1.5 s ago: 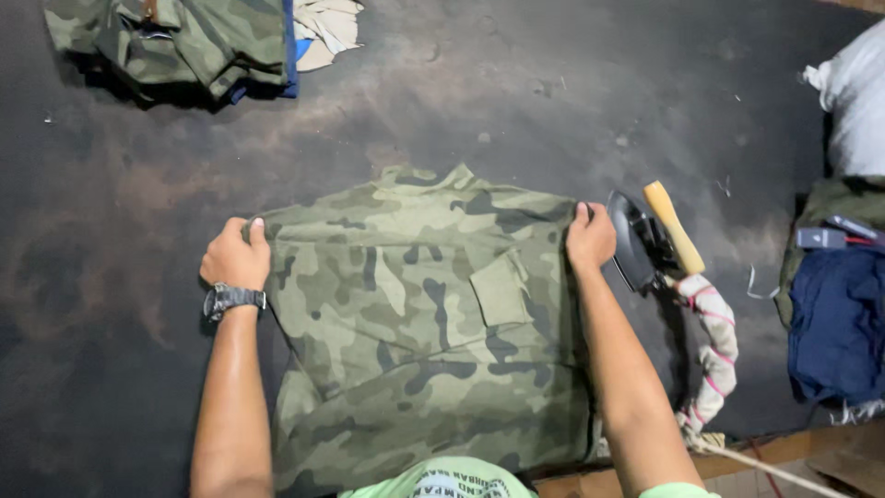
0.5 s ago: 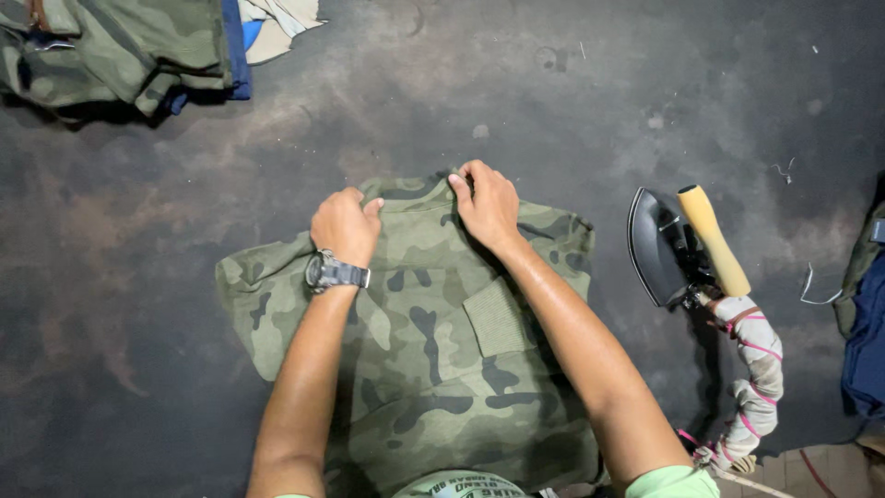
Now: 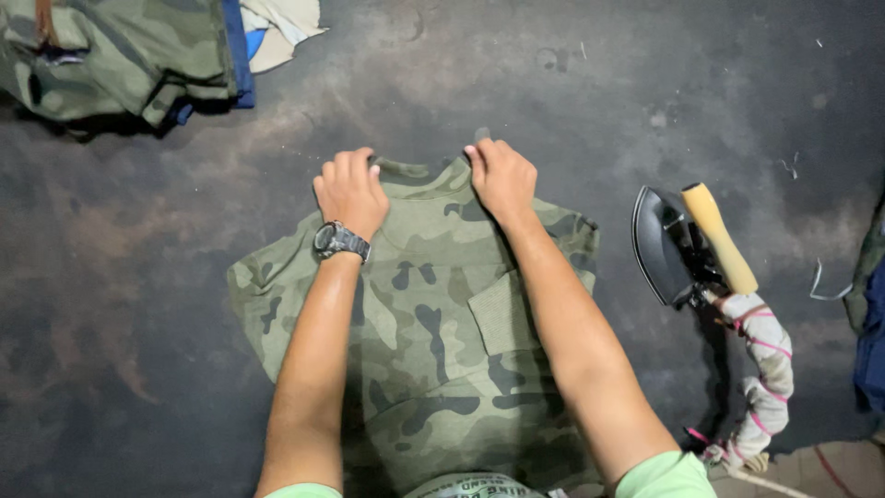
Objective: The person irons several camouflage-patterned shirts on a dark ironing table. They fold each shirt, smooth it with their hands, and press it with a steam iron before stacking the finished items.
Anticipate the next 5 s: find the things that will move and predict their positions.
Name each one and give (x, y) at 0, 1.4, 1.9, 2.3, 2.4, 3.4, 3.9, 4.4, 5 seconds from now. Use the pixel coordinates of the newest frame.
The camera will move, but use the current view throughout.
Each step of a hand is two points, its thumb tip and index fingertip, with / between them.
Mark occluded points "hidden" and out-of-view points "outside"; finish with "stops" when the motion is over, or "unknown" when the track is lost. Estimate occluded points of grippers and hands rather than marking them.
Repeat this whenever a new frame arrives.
camouflage zip-neck shirt: (436, 325) (416, 369) (431, 363) (434, 350) (435, 354) (434, 355) (427, 364) (409, 376) (392, 416)
left hand: (374, 170)/(371, 159) (390, 367)/(335, 349) (308, 337)/(306, 322) (332, 341)/(328, 328) (287, 338)/(282, 322) (287, 302)/(263, 286) (292, 344)/(275, 336) (209, 367)/(146, 355) outside
right hand: (462, 147)/(474, 153) (567, 233)/(570, 225) (583, 241)/(579, 232) (576, 236)/(578, 230) (582, 230)/(580, 222) (609, 408)/(592, 386) (631, 403)/(611, 366) (574, 390)/(588, 382) (544, 363)/(552, 358)

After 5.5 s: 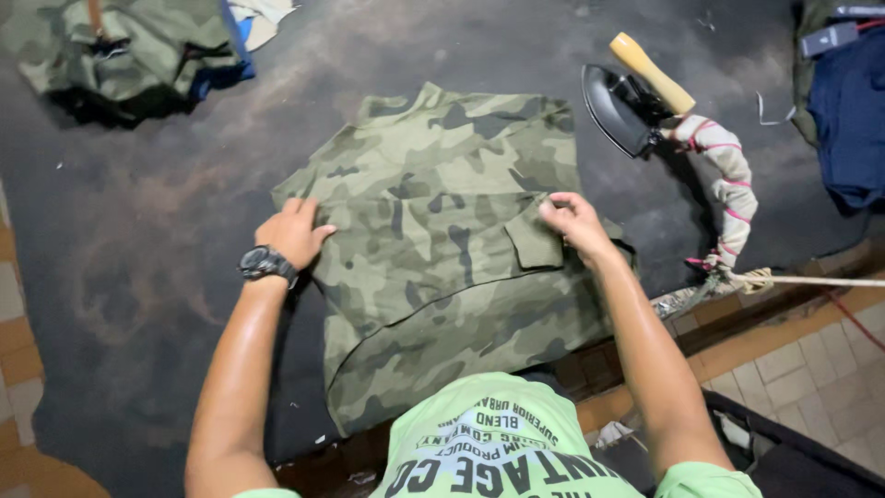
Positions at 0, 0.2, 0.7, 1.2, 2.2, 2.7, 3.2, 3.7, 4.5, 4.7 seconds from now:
camouflage zip-neck shirt: (449, 249) (457, 245) (453, 232) (440, 224) (468, 245) (473, 257) (482, 259) (454, 254) (417, 254) (418, 246)
left hand: (333, 226)/(314, 203) (320, 217)/(309, 208) (283, 213)/(268, 212) (262, 211)/(257, 217) (333, 363)/(332, 348) (349, 245)/(306, 217) (575, 211)/(556, 182) (592, 147)/(565, 145) (469, 170)/(443, 160) (472, 161)/(448, 138)
right hand: (542, 207)/(548, 197) (538, 229)/(551, 197) (495, 235)/(506, 197) (572, 163)/(577, 146) (584, 213)/(578, 190) (607, 227)/(608, 205) (683, 293)/(684, 294) (645, 297)/(642, 304) (557, 405)/(551, 389) (561, 385)/(558, 372)

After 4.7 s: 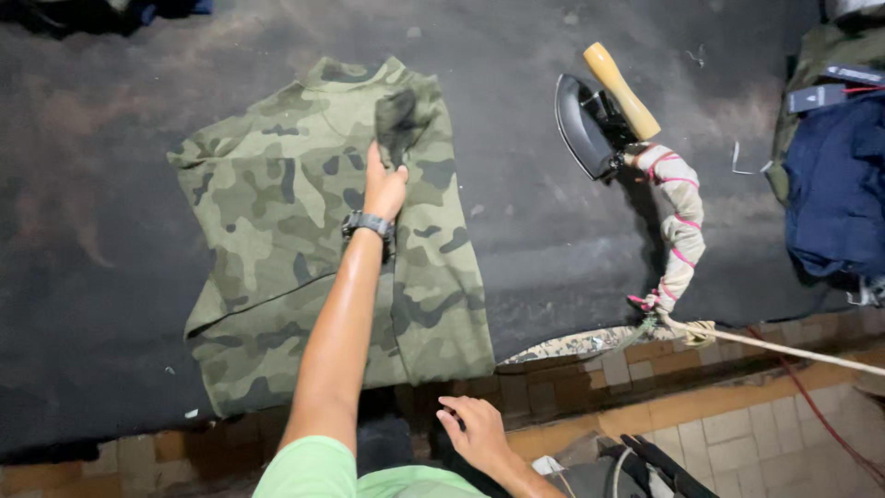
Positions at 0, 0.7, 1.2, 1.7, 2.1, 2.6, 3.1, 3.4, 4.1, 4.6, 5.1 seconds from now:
camouflage zip-neck shirt: (335, 242) (337, 237) (329, 250) (327, 243) (350, 250) (361, 250) (401, 249) (387, 252) (401, 267) (396, 245) (392, 237)
left hand: (406, 170)/(389, 142) (408, 257)/(383, 235) (390, 364)/(376, 361) (268, 393)/(229, 403) (286, 415)/(287, 419) (236, 222)/(226, 243) (392, 200)/(370, 186) (362, 208)/(335, 174) (311, 174)/(300, 178) (365, 175)/(343, 133) (361, 389)/(333, 361)
right hand: (442, 419)/(444, 405) (482, 373)/(490, 366) (478, 375)/(480, 370) (457, 409)/(467, 405) (377, 472)/(380, 443) (323, 427)/(333, 422) (432, 399)/(430, 399) (437, 406)/(444, 392) (416, 181)/(420, 151) (405, 145)/(421, 109) (479, 393)/(479, 376)

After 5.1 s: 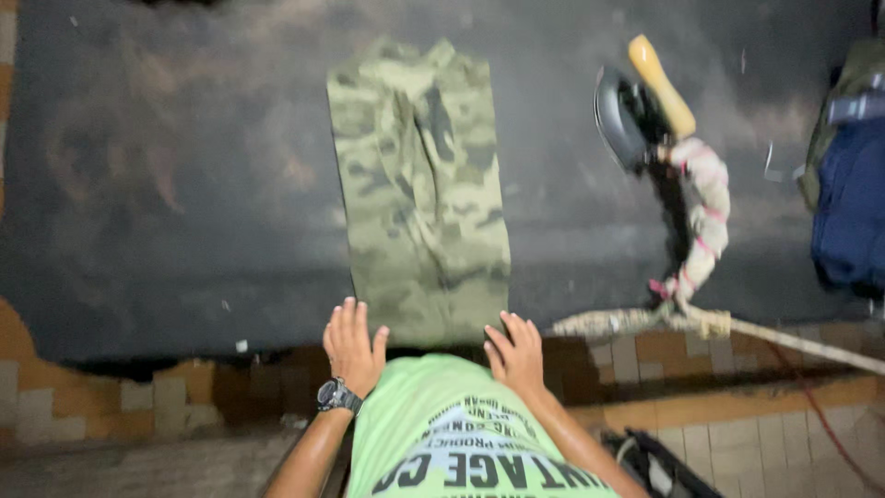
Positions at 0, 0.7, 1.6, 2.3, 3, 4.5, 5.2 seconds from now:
camouflage zip-neck shirt: (422, 196) (404, 218) (418, 206) (432, 148) (431, 152) stops
steam iron with wooden handle: (639, 111) (639, 111) (639, 111) (639, 111) (639, 111) (639, 111) (627, 126)
left hand: (384, 330)/(361, 303) (353, 363)/(355, 363) (370, 322)/(375, 333) (357, 87)/(363, 86) (367, 150)/(344, 135) (350, 72)/(343, 74) (375, 242)/(367, 239)
right hand: (489, 344)/(490, 328) (484, 347)/(483, 349) (496, 322)/(489, 327) (497, 81)/(494, 83) (500, 129)/(509, 117) (495, 72)/(505, 70) (646, 123)/(675, 128)

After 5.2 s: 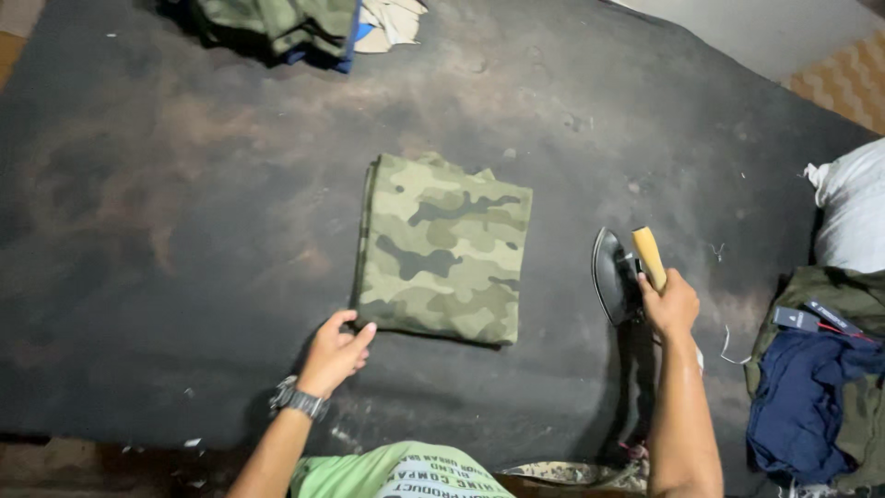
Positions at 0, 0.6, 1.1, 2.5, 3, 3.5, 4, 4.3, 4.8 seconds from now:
camouflage zip-neck shirt: (442, 252) (431, 273) (430, 270) (445, 265) (461, 224) (426, 250) (427, 259) stops
steam iron with wooden handle: (625, 277) (408, 198) (419, 257) (615, 267) stops
left hand: (372, 328)/(360, 318) (365, 323)/(350, 327) (359, 321)/(336, 320) (411, 173)/(400, 186) (341, 290)/(355, 266) (359, 285)/(338, 280) (364, 302)/(343, 300) (376, 175)/(360, 178) (364, 144)/(362, 156)
right hand: (639, 275)/(662, 286) (411, 204)/(436, 176) (437, 270)/(456, 240) (515, 205)/(507, 214) (555, 314)/(566, 300) (495, 298)/(505, 300) (495, 312)/(511, 308) (507, 210)/(512, 215) (521, 168)/(514, 187)

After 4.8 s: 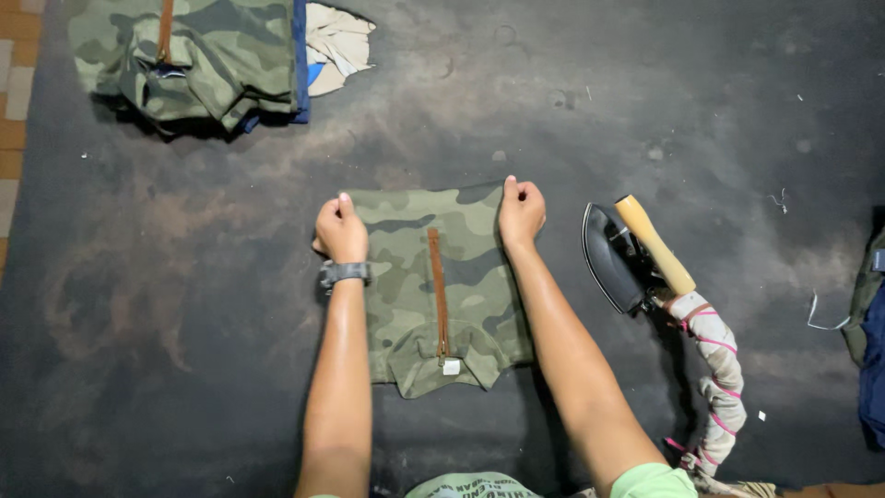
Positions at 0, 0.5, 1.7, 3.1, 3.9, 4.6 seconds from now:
camouflage zip-neck shirt: (437, 286) (434, 279) (430, 285) (432, 317) (429, 307) outside
steam iron with wooden handle: (631, 257) (612, 242) (369, 257) (582, 285) (619, 294) (619, 294)
left hand: (347, 193)/(350, 203) (358, 311)/(349, 325) (371, 357)/(365, 373) (356, 453)/(325, 435) (381, 333)/(378, 338) (50, 27)/(45, 3)
right hand: (510, 176)/(510, 195) (613, 259)/(648, 246) (390, 286)/(392, 244) (598, 290)/(614, 270) (516, 325)/(520, 314) (290, 49)/(309, 22)

